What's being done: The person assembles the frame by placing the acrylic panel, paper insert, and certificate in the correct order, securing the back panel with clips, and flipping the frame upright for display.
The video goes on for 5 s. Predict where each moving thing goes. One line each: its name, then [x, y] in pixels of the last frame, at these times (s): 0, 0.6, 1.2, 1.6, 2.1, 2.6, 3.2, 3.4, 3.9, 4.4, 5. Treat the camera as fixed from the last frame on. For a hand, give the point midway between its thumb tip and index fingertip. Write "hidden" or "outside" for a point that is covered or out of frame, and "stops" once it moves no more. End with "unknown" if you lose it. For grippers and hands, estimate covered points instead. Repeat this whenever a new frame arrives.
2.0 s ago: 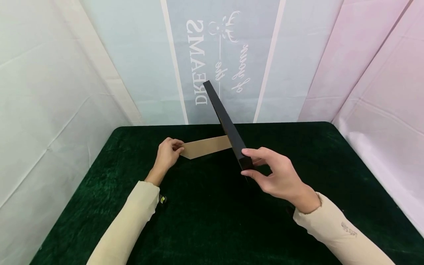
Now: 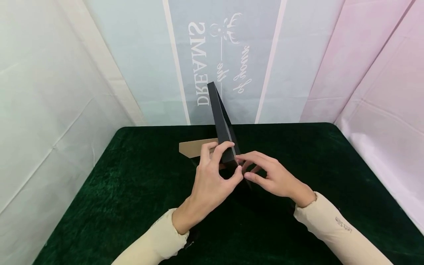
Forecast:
black picture frame with certificate: [225, 134] [221, 140] [214, 143] [213, 143] [213, 144] [217, 145] [219, 143] [219, 139] [222, 135] [225, 133] hidden
left hand: [240, 156] [215, 156] [192, 152] [182, 147] [178, 145] [178, 144] [177, 138] [174, 131] [172, 120] [175, 116] unknown
right hand: [245, 166] [248, 144] [257, 135] [261, 127] [261, 114] [263, 113] [268, 113] [270, 113] [275, 118] [281, 121] unknown

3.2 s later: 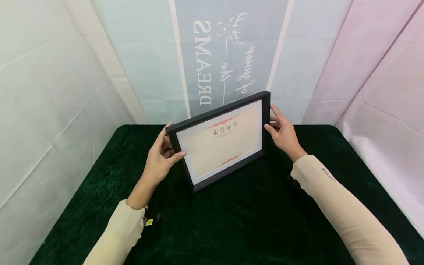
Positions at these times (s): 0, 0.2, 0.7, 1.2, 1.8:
black picture frame with certificate: [222, 143] [223, 139] [225, 135] [229, 133] hidden
left hand: [181, 137] [178, 130] [176, 120] [179, 115] unknown
right hand: [272, 114] [274, 114] [279, 119] [285, 122] unknown

